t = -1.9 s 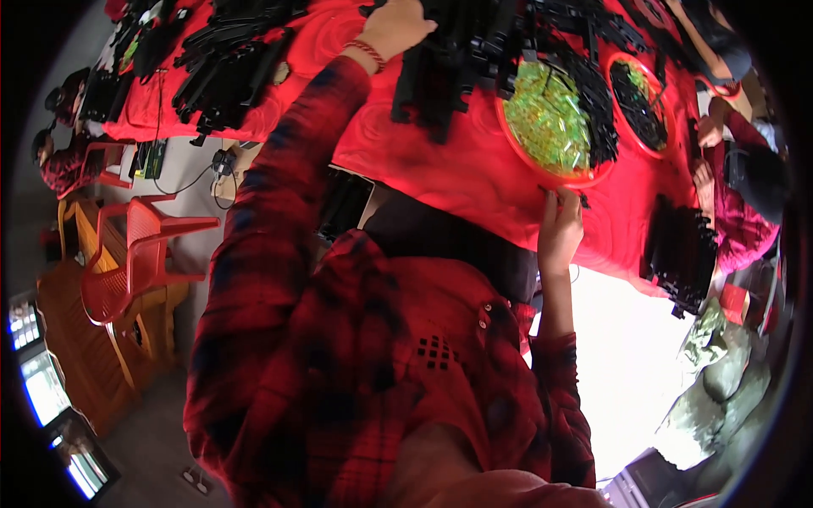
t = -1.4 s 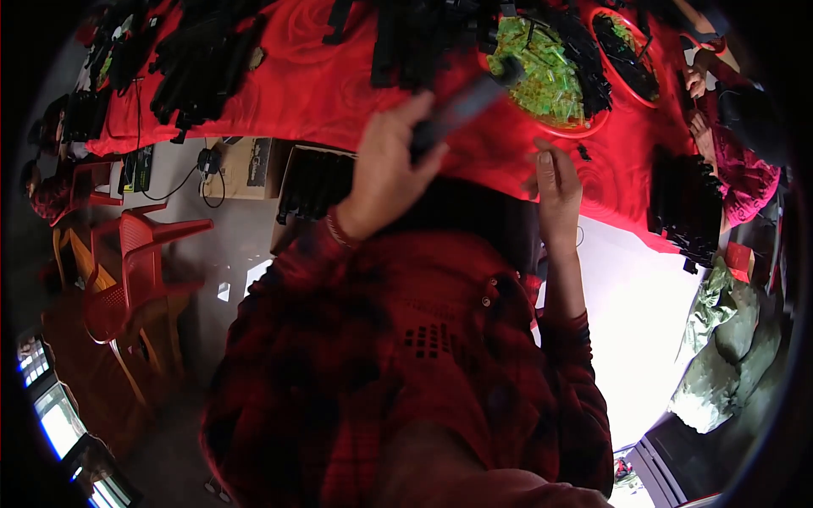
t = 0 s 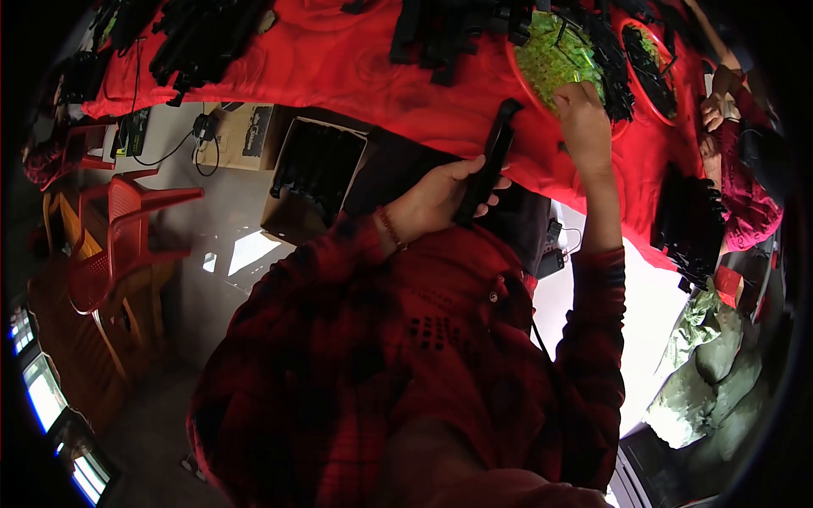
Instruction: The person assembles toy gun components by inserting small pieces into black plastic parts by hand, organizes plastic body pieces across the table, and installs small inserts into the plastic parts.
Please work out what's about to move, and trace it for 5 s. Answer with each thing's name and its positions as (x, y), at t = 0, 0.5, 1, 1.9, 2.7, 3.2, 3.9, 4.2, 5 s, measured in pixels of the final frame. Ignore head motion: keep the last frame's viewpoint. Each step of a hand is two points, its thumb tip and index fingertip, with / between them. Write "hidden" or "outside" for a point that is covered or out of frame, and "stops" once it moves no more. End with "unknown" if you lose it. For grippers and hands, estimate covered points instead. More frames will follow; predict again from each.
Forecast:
long black plastic toy gun part: (489, 161) (488, 161) (492, 161) (495, 160) (494, 162) (496, 158) (513, 170) (514, 172) (513, 160)
small translucent green insert: hidden (541, 125) (496, 158) hidden hidden hidden hidden hidden hidden
left hand: (479, 156)/(503, 168) (476, 153)/(497, 167) (475, 154)/(495, 164) (477, 160)/(485, 163) (481, 160)/(486, 161) (479, 158)/(490, 157) (492, 173)/(516, 147) (500, 177)/(519, 149) (490, 155)/(518, 138)
right hand: (560, 97)/(563, 98) (544, 138)/(539, 123) (509, 152)/(511, 143) (499, 160)/(501, 158) (504, 153)/(504, 152) (508, 161)/(513, 150) (508, 172)/(511, 169) (509, 174)/(509, 172) (530, 168)/(519, 147)

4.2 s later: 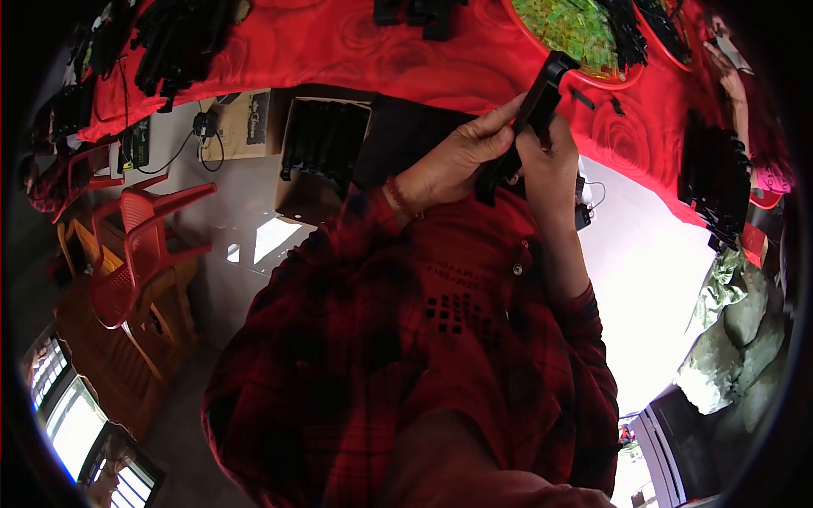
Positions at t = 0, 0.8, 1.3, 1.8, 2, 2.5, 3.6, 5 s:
long black plastic toy gun part: (526, 124) (523, 112) (524, 111) (535, 119) (538, 120) (528, 113) (513, 89) (503, 91)
small thin black strip: (583, 98) (583, 98) (583, 98) (583, 98) (583, 98) (583, 98) (569, 106) (545, 121)
left hand: (511, 131)/(529, 99) (497, 108)/(527, 87) (496, 106)/(526, 85) (512, 113)/(542, 94) (515, 124)/(537, 99) (511, 109)/(524, 83) (492, 75)/(525, 84) (522, 106)/(535, 94)
right hand: (521, 127)/(522, 125) (542, 118)/(528, 97) (554, 115)/(542, 94) (537, 120)/(536, 115) (535, 121)/(537, 114) (514, 127)/(522, 106) (577, 112)/(562, 105) (565, 125)/(560, 121)

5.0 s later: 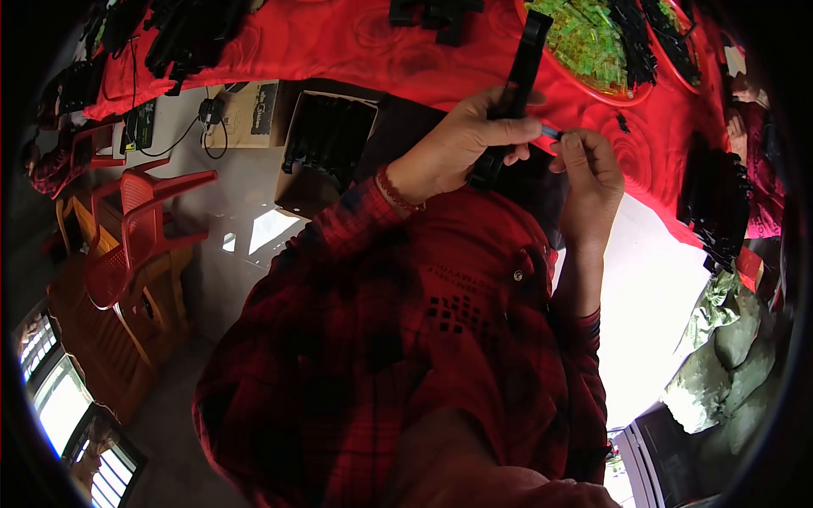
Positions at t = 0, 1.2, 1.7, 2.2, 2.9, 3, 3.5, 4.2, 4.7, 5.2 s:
long black plastic toy gun part: (512, 99) (530, 134) (530, 144) (524, 143) (515, 129) (514, 129) (514, 130) (519, 126) (516, 127) (516, 135)
small thin black strip: (551, 132) (559, 124) (542, 125) (523, 125) (503, 127) (506, 124) hidden hidden hidden hidden
left hand: (530, 115)/(543, 105) (516, 114)/(549, 132) (519, 123)/(543, 143) (520, 125)/(532, 137) (504, 140)/(497, 143) (504, 139)/(495, 143) (505, 138)/(504, 130) (513, 132)/(503, 135) (513, 129)/(508, 135) (504, 149)/(516, 136)
right hand: (570, 138)/(565, 134) (588, 126)/(590, 121) (554, 130)/(555, 129) (541, 124)/(546, 129) (521, 122)/(524, 125) (527, 125)/(527, 122) (542, 123)/(559, 111) (529, 124)/(542, 115) (521, 124)/(539, 116) (542, 120)/(547, 110)

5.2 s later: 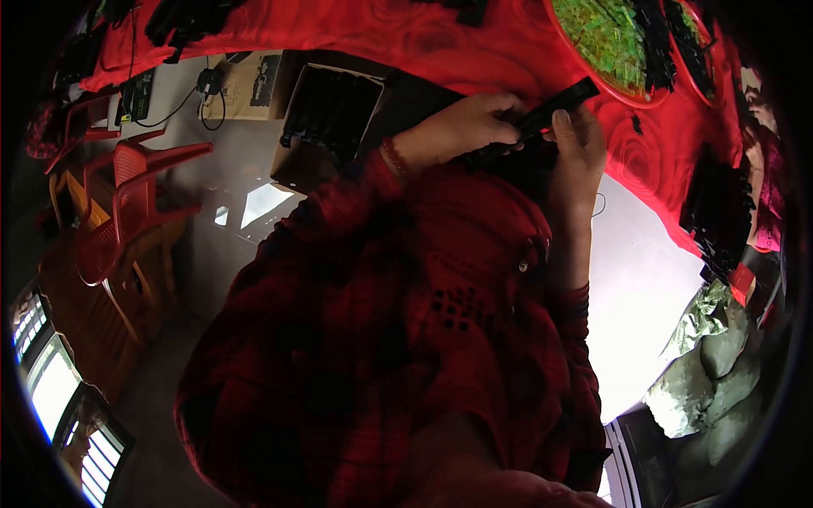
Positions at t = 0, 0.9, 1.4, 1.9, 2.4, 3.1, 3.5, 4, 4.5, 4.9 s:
long black plastic toy gun part: (531, 123) (541, 126) (546, 69) (581, 103) (582, 133) (553, 135) (563, 122) (563, 138) (562, 124) (565, 132)
left hand: (518, 137)/(530, 125) (528, 114)/(535, 95) (560, 88)/(547, 63) (561, 108)/(567, 86) (566, 139)/(559, 131) (549, 143)/(558, 142) (544, 130)/(542, 118) (546, 146)/(544, 102) (542, 136)/(549, 120) (540, 139)/(550, 116)
right hand: (559, 111)/(564, 102) (561, 159)/(577, 133) (527, 134)/(562, 116) (645, 121)/(645, 93) (644, 143)/(649, 108) (627, 118)/(604, 109) (620, 118)/(614, 101) (614, 149)/(619, 123) (626, 125)/(623, 106) (622, 137)/(626, 116)

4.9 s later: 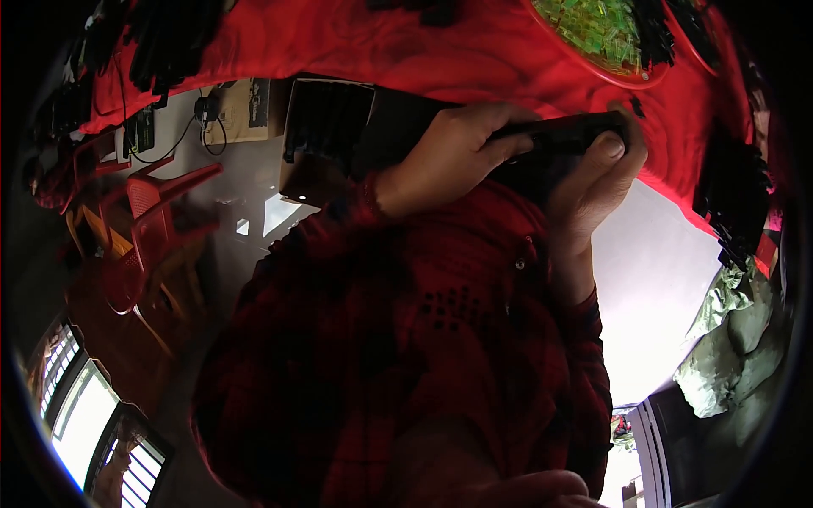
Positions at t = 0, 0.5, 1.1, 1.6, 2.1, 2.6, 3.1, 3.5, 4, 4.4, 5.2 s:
long black plastic toy gun part: (549, 135) (535, 147) (526, 103) (523, 96) (510, 80) (498, 78) stops
small translucent yellow-green insert: hidden hidden hidden hidden hidden (565, 51) (523, 80) stops
left hand: (523, 145)/(533, 116) (519, 153)/(518, 132) (517, 106)/(507, 101) (513, 96)/(507, 87) (499, 75)/(494, 65) (497, 74)/(495, 62) (497, 74)/(496, 63) stops
right hand: (611, 137)/(617, 108) (580, 155)/(606, 128) (580, 95)/(576, 95) (580, 88)/(580, 83) (582, 47)/(587, 44) (563, 57)/(563, 40) (525, 89)/(528, 76) (525, 89)/(528, 75) (520, 85)/(522, 71) (526, 84)/(530, 74) (527, 86)/(531, 75)

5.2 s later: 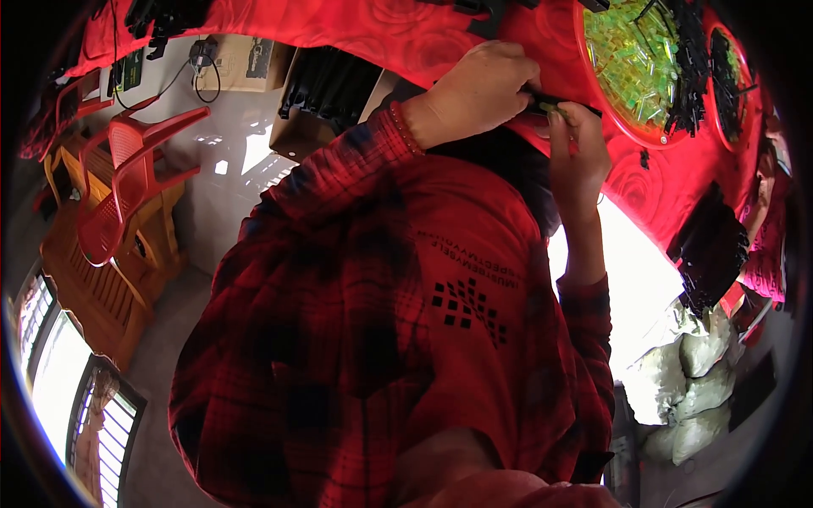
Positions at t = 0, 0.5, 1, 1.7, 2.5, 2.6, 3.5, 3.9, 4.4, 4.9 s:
long black plastic toy gun part: (531, 100) (532, 102) (534, 101) (532, 99) (532, 94) (528, 96) (540, 123) (541, 122) (547, 128) (541, 121)
small translucent yellow-green insert: (550, 108) (551, 108) (563, 107) (565, 99) (626, 143) (630, 146) (571, 144) stops
left hand: (526, 95)/(536, 85) (525, 96)/(534, 86) (528, 96)/(534, 86) (498, 106)/(551, 126) (529, 119)/(546, 118) (528, 119)/(545, 118) (522, 131)/(537, 124) (523, 130)/(544, 126) (527, 130)/(541, 124) (530, 126)/(551, 103)
right hand: (553, 116)/(560, 106) (550, 114)/(557, 106) (564, 118)/(572, 110) (581, 105)/(579, 94) (640, 155)/(639, 145) (643, 158)/(642, 149) (567, 150)/(580, 147) (567, 148)/(581, 148) (568, 145)/(579, 143) (574, 149)/(586, 147)

